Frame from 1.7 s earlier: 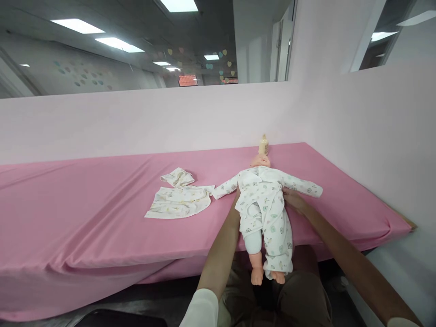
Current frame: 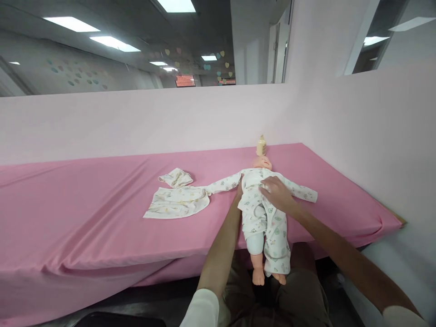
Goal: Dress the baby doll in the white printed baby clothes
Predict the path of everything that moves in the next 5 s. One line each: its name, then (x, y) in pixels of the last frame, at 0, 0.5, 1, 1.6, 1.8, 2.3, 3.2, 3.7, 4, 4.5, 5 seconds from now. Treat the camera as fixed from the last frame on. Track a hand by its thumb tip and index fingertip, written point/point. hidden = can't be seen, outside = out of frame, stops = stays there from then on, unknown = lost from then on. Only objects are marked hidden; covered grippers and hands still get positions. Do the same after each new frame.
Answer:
white baby pants with green print: (268, 219) (270, 222) (270, 222) (267, 219) (266, 221) (265, 222) (268, 232) stops
right hand: (262, 187)/(260, 186) (251, 179)/(251, 185) (254, 180)/(254, 178) (270, 231)/(267, 232) (269, 242)/(268, 245) (271, 257)/(269, 252) (288, 236)/(287, 243) (291, 259)/(292, 260) (295, 256)/(293, 260) (282, 194)/(278, 192) (268, 190)/(265, 187)

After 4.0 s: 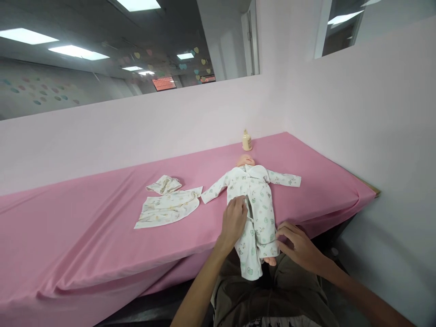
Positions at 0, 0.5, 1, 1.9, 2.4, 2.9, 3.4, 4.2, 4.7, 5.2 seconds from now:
left hand: (244, 205)/(246, 199) (231, 182)/(233, 179) (226, 174)/(226, 176) (224, 181)/(225, 186) (224, 177)/(228, 180) (228, 197)/(231, 196) (222, 205)/(225, 203) (242, 192)/(245, 193) (255, 195)/(257, 195) (268, 199)/(265, 199)
right hand: (279, 240)/(278, 243) (265, 184)/(261, 184) (251, 183)/(248, 181) (230, 193)/(230, 193) (231, 193)/(229, 190) (235, 189)/(235, 191) (235, 190)/(235, 192) (269, 185)/(265, 187) (272, 188)/(268, 187) (280, 204)/(278, 209)

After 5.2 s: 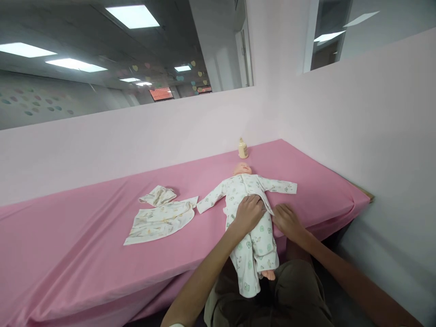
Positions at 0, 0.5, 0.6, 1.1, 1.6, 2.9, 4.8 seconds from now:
left hand: (264, 209)/(262, 209) (235, 214)/(233, 208) (236, 215)/(235, 214) (234, 211)/(236, 212) (227, 209)/(225, 217) (240, 179)/(242, 179) (238, 185)/(237, 187)
right hand: (277, 213)/(276, 218) (263, 205)/(261, 208) (260, 208)/(258, 214) (257, 216)/(255, 219) (266, 207)/(265, 210) unknown

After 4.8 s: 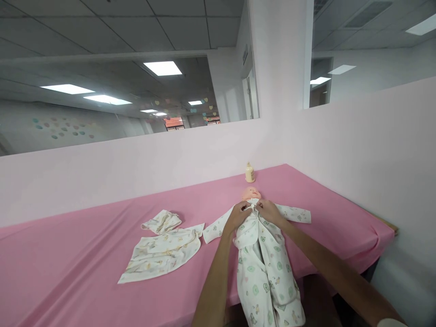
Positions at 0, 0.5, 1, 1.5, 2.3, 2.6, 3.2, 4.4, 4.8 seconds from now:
white baby jacket with green print: (255, 220) (256, 220) (258, 220) (259, 220) (257, 213) (256, 215) (268, 214) (274, 215) (280, 215)
left hand: (251, 210)/(250, 212) (250, 211)/(247, 212) (255, 221)/(257, 220) (258, 220)/(259, 222) (229, 209)/(227, 218) (206, 217)/(206, 219) (221, 217)/(221, 222) (213, 229)/(212, 232) (213, 230)/(212, 233)
right hand: (258, 206)/(258, 210) (263, 218)/(262, 220) unknown

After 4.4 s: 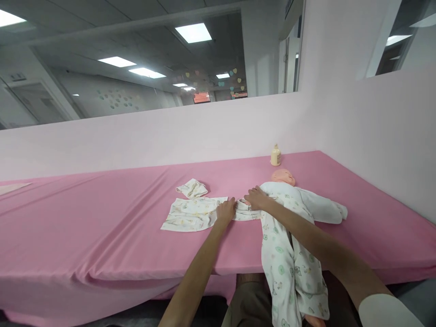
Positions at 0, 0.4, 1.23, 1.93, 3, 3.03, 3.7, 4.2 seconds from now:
white baby jacket with green print: (300, 203) (307, 203) (308, 201) (323, 204) (328, 209) (328, 209) (332, 213) (327, 213)
left hand: (235, 203)/(233, 205) (235, 203)/(233, 206) (229, 202)/(232, 203) (305, 199)/(305, 198) (310, 201)/(309, 195) (311, 201)/(310, 195) (317, 202)/(320, 196) (320, 201)/(317, 192)
right hand: (251, 205)/(248, 202) (258, 195)/(254, 194) (251, 204)/(247, 201) (359, 204)/(352, 204) (316, 193)/(319, 192) (316, 193)/(319, 192) (337, 202)/(335, 202) (330, 209)/(329, 209)

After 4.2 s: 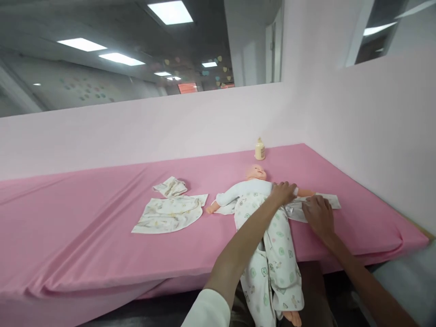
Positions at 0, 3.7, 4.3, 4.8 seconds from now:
white baby jacket with green print: (300, 208) (327, 192) stops
white baby pants with green print: (269, 253) (269, 253) (257, 253) (258, 258)
right hand: (305, 203)/(305, 202) (277, 214)/(280, 220) (234, 205)/(229, 206) (272, 214)/(262, 210)

